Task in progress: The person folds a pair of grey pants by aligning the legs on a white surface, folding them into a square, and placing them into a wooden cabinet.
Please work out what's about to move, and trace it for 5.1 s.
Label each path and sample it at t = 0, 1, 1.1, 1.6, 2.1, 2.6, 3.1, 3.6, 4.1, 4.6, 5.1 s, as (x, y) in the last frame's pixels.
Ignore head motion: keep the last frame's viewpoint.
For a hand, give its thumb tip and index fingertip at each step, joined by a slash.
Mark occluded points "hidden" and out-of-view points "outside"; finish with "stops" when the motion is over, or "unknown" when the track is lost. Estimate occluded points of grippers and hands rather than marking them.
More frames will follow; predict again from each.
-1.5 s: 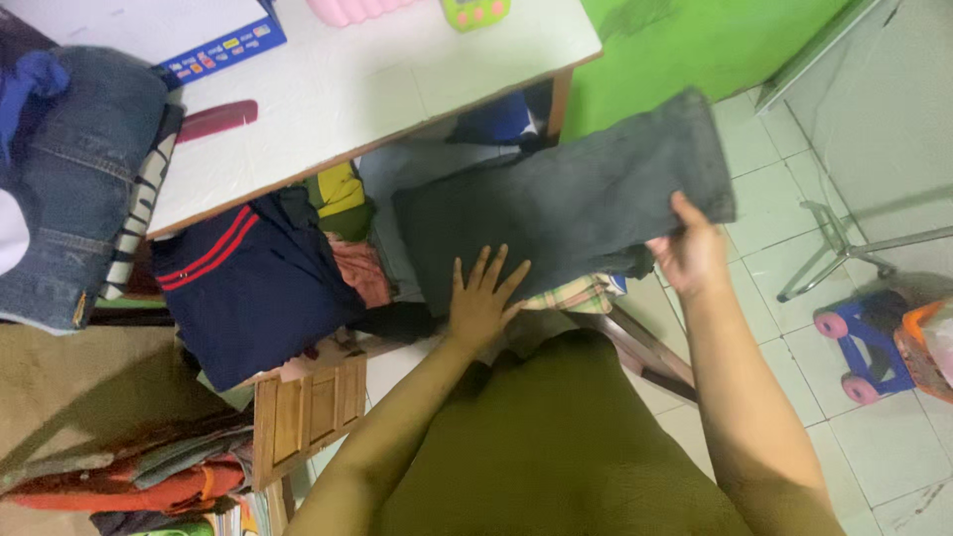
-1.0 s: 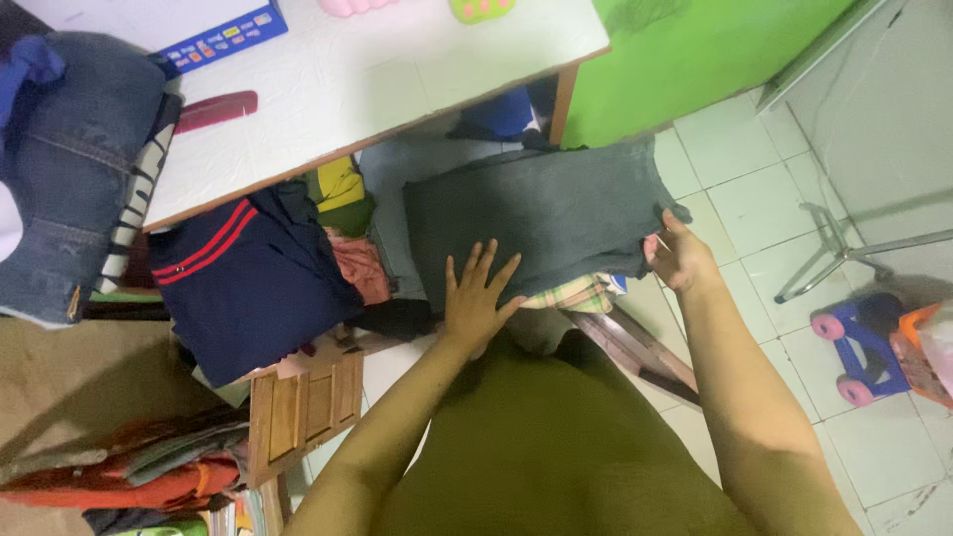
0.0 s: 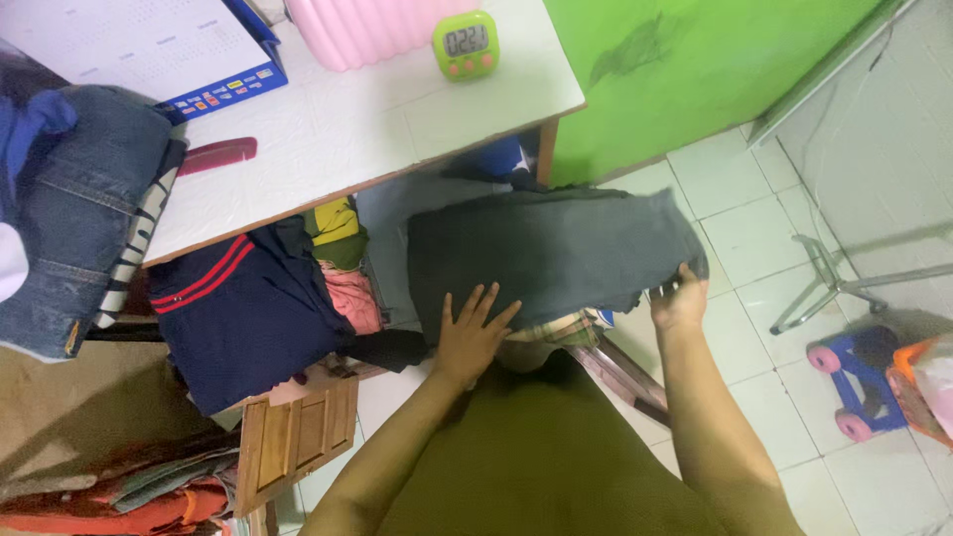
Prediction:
grey pants: (548, 256) (526, 262) (523, 262) (533, 280) (522, 300) (475, 276) (453, 290) (440, 287) (429, 285) (455, 284) (491, 273)
left hand: (508, 335)/(517, 304) (507, 343)/(512, 308) (502, 341)/(492, 302) (458, 290)/(454, 294) (457, 325)/(477, 295) (321, 318)/(344, 300) (320, 295)/(327, 283) (292, 298)/(299, 288) (303, 302)/(315, 284) (359, 307)/(356, 274) (447, 269)/(441, 244)
right hand: (682, 267)/(693, 250) (558, 281)/(568, 251) (542, 288)/(554, 252) (562, 311)/(603, 312) (638, 302)/(609, 279) (603, 281)/(602, 252) (586, 296)/(585, 291) (572, 299)/(613, 294) (429, 282)/(431, 249) (424, 266)/(429, 225) (457, 338)/(451, 311)

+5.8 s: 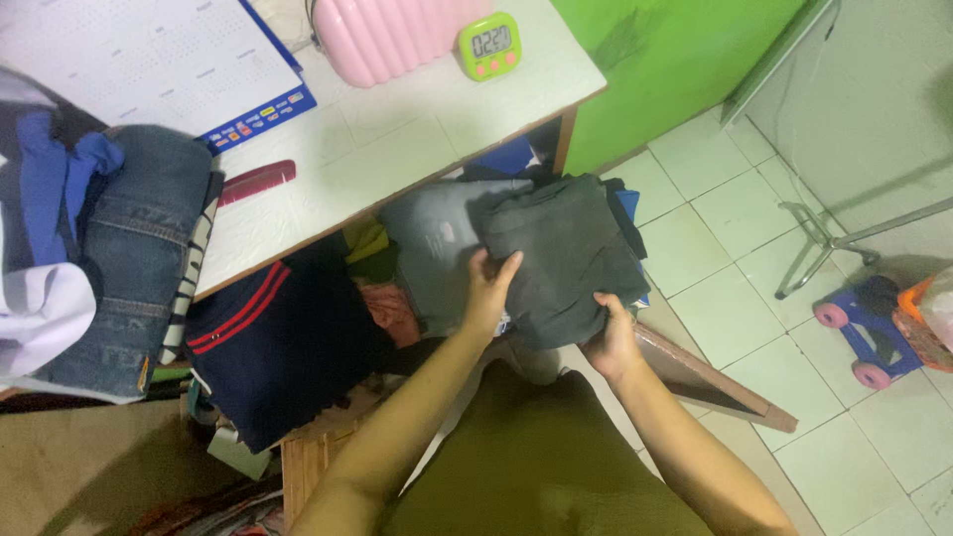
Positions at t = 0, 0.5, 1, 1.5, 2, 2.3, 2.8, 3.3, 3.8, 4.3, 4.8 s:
grey pants: (563, 261) (588, 296) (485, 272) (485, 280) (483, 269) (487, 270) (495, 273) (502, 266) (498, 271) (508, 268) (515, 268)
left hand: (512, 257)/(475, 245) (574, 306)/(571, 285) (428, 284)/(427, 274) (427, 285)/(401, 289) (432, 273)/(404, 284) (436, 267)/(400, 279) (445, 260)/(407, 230) (477, 221)/(463, 216) (476, 201)/(462, 205) (513, 178)/(505, 174) (514, 173)/(507, 170)
right hand: (595, 294)/(578, 284) (617, 303)/(578, 304) (542, 294)/(566, 301) (531, 290)/(553, 266) (546, 239)/(559, 237) (553, 240)/(565, 237) (557, 245)/(568, 248) (562, 256)/(573, 260) (566, 253)/(574, 270) (568, 259)/(582, 274) (566, 251)/(575, 268)

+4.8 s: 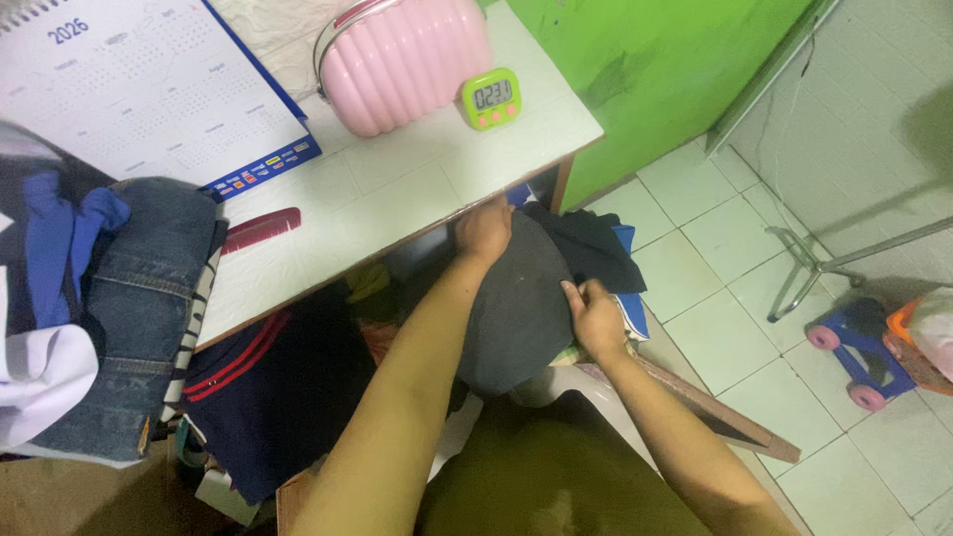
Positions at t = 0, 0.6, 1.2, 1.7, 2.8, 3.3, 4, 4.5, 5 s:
grey pants: (514, 301) (503, 300) (491, 302) stops
left hand: (511, 206)/(504, 203) (472, 246)/(461, 231) (428, 269)/(425, 276) (452, 253)/(449, 257) (449, 257)/(445, 249) (463, 252)/(458, 247) (475, 237)/(466, 234) (422, 280)/(419, 277) (430, 285)/(427, 282)
right hand: (565, 284)/(574, 299) (484, 316)/(513, 251) stops

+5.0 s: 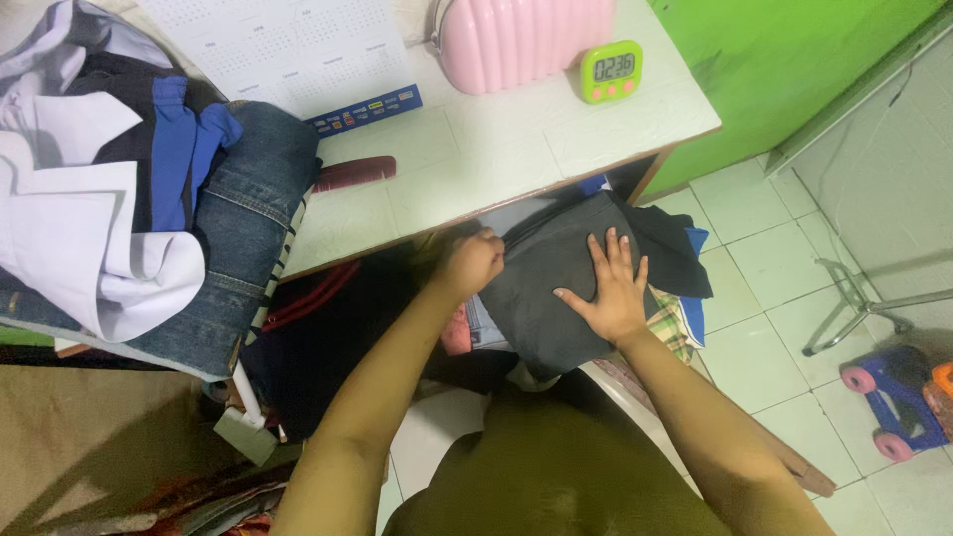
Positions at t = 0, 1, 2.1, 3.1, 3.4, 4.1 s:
left hand: (500, 258)/(498, 254) (513, 245)/(510, 236) (519, 238)/(518, 234) (554, 259)/(553, 229) (562, 262)/(549, 212) (568, 247)/(528, 217)
right hand: (556, 294)/(594, 238) (554, 295)/(592, 237) (555, 296)/(593, 239) (557, 293)/(590, 237) (557, 261)/(562, 223) (612, 288)/(644, 251)

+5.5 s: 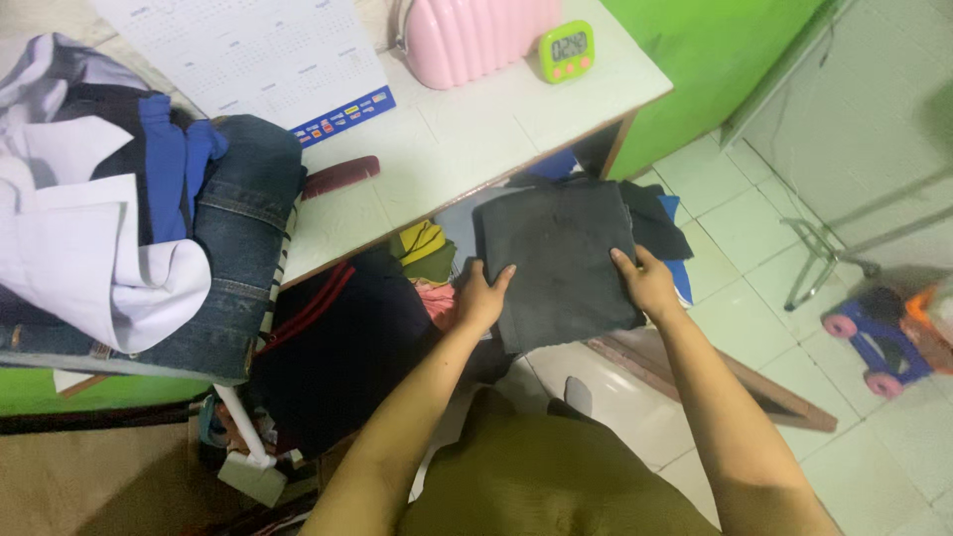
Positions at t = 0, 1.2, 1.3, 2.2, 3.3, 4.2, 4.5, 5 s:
left hand: (514, 268)/(483, 261) (483, 213)/(473, 207) (515, 210)/(501, 200) (526, 220)/(503, 194) (544, 238)/(514, 206) (522, 280)/(487, 256) (529, 268)/(511, 272) (530, 270)/(527, 261)
right hand: (611, 257)/(622, 255) (606, 169)/(618, 188) (602, 162)/(609, 182) (565, 202)/(582, 166) (559, 217)/(573, 176) (618, 247)/(628, 245) (616, 246)/(635, 249) (623, 233)/(618, 219)

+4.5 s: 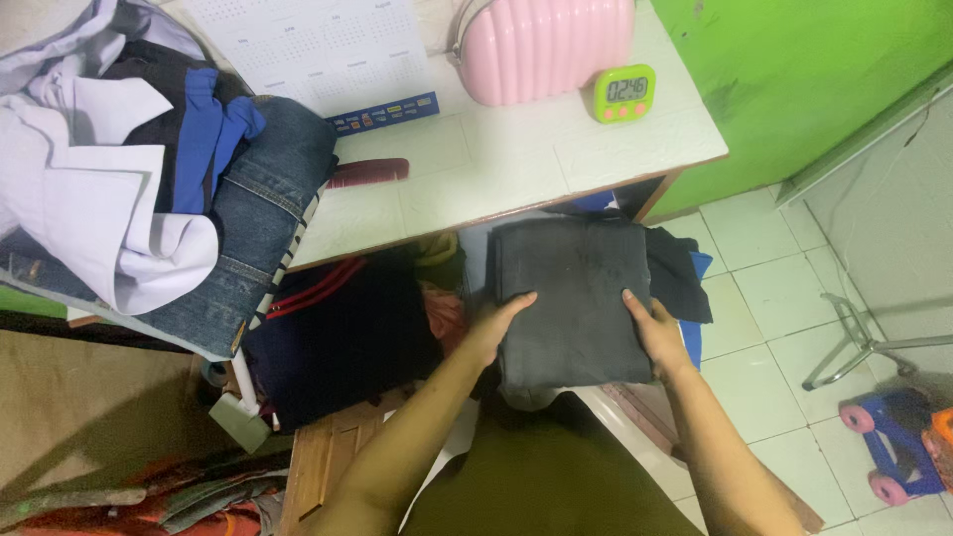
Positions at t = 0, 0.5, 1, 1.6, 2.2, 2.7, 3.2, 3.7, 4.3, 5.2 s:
grey pants: (572, 304) (579, 301) (554, 293) (559, 295) (574, 299) (574, 302) (573, 297) (582, 301) (571, 300) (566, 307)
left hand: (533, 296)/(516, 294) (532, 301)/(533, 289) (506, 274)/(505, 275) (493, 248)/(489, 251) (520, 247)/(490, 244) (495, 314)/(485, 280) (505, 303)/(512, 307) (517, 293)/(533, 302) (490, 284)/(513, 298) (503, 310)/(516, 316)
right hand: (627, 294)/(647, 298) (635, 284)/(635, 267) (612, 259)/(634, 236) (550, 251)/(572, 212) (638, 330)/(659, 319) (651, 296)/(678, 279) (633, 289)/(659, 280) (636, 313)/(651, 289) (638, 297)/(645, 289) (628, 294)/(618, 277)

